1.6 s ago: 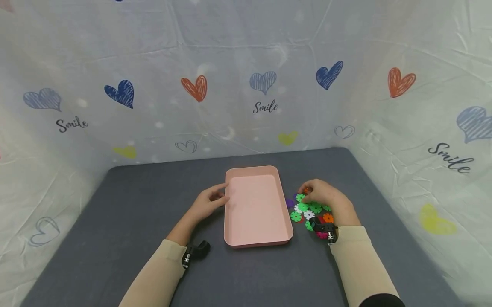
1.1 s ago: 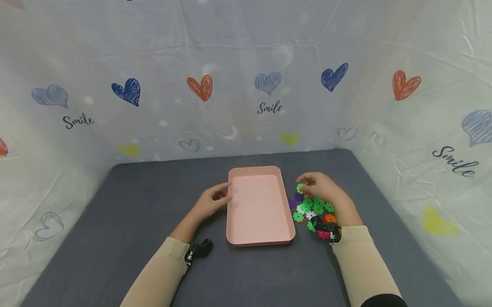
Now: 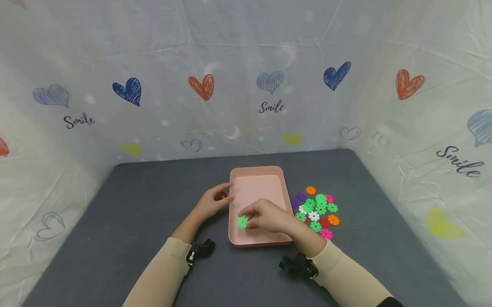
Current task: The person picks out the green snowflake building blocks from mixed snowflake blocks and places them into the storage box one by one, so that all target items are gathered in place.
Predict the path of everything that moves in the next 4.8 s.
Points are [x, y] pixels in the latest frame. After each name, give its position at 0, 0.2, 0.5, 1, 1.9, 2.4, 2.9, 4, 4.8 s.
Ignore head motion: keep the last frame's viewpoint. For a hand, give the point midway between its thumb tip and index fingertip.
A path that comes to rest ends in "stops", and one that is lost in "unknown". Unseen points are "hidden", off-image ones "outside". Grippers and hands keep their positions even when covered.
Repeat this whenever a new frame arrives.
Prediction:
green snowflake block: [242, 222] [239, 237] stops
green snowflake block: [321, 199] [321, 199] [321, 199] [320, 198] [320, 197] [321, 183] [288, 172] [241, 222] [239, 226]
right hand: [240, 222] [239, 237] [239, 239] [269, 190] [319, 196] [321, 182] [289, 171] [240, 220] [245, 210]

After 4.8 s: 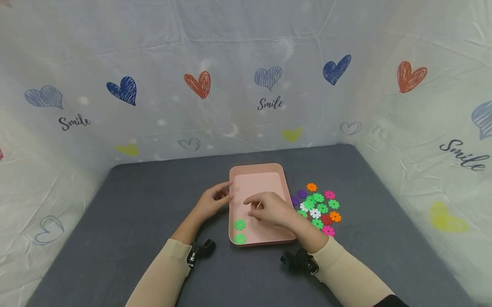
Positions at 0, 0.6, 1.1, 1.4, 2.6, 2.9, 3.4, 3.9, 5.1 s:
green snowflake block: [318, 198] [318, 198] [318, 198] [318, 197] [280, 177] [261, 180] [244, 203] [241, 212] [240, 211]
right hand: [245, 209] [298, 185] [316, 197] [316, 198] [277, 177] [259, 182] [242, 204] [242, 211] [300, 213]

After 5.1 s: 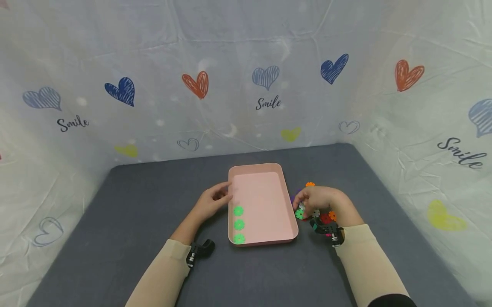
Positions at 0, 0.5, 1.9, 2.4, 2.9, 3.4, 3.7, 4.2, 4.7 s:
green snowflake block: [300, 214] [298, 209] [250, 175] [237, 197] stops
green snowflake block: [315, 196] [315, 196] [315, 196] [315, 196] [315, 196] [315, 196] [315, 196] [315, 195] [312, 185]
right hand: [298, 213] [301, 210] [249, 174] [235, 197] [238, 195] [286, 178] [311, 186] [314, 195] [311, 187]

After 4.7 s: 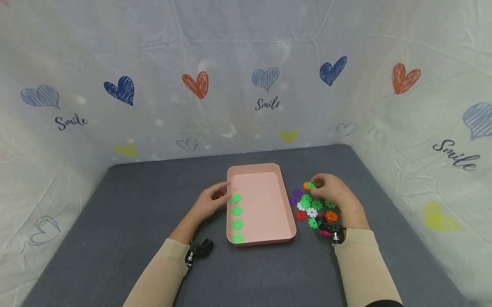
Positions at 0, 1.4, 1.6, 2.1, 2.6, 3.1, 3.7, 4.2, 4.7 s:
green snowflake block: [311, 185] [243, 180] [238, 184] [235, 187] stops
right hand: [309, 188] [240, 182] [236, 186] [231, 188] [255, 176] [298, 180] [327, 203] [329, 204] [329, 196]

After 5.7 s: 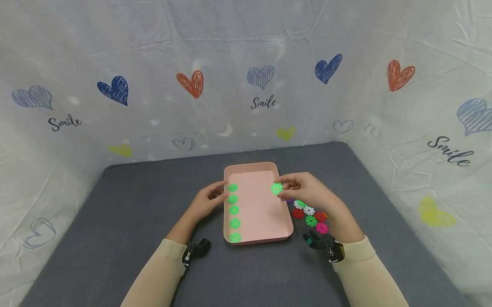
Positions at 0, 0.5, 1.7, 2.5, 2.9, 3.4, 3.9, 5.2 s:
green snowflake block: [277, 188] [253, 218] [251, 236] stops
green snowflake block: [314, 203] [314, 203] [314, 203] [314, 203] [313, 202] [315, 197] [312, 174] [251, 214]
right hand: [275, 189] [252, 220] [283, 186] [313, 203] [312, 203] [316, 198] [308, 175] [247, 215]

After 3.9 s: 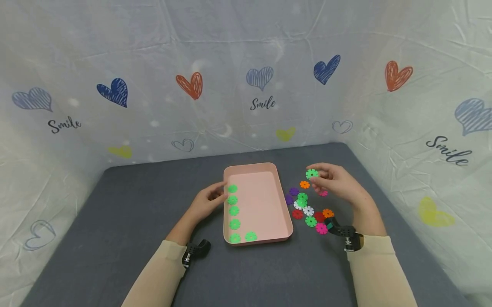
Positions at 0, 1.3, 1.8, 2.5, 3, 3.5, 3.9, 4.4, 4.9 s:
green snowflake block: [311, 174] [251, 215] [249, 222] stops
green snowflake block: [301, 202] [301, 202] [301, 202] [301, 202] [301, 202] [301, 199] [296, 180] [263, 187] [248, 209]
right hand: [307, 176] [247, 215] [245, 223] [270, 189] [301, 194] [300, 200] [294, 179] [262, 187] [246, 209]

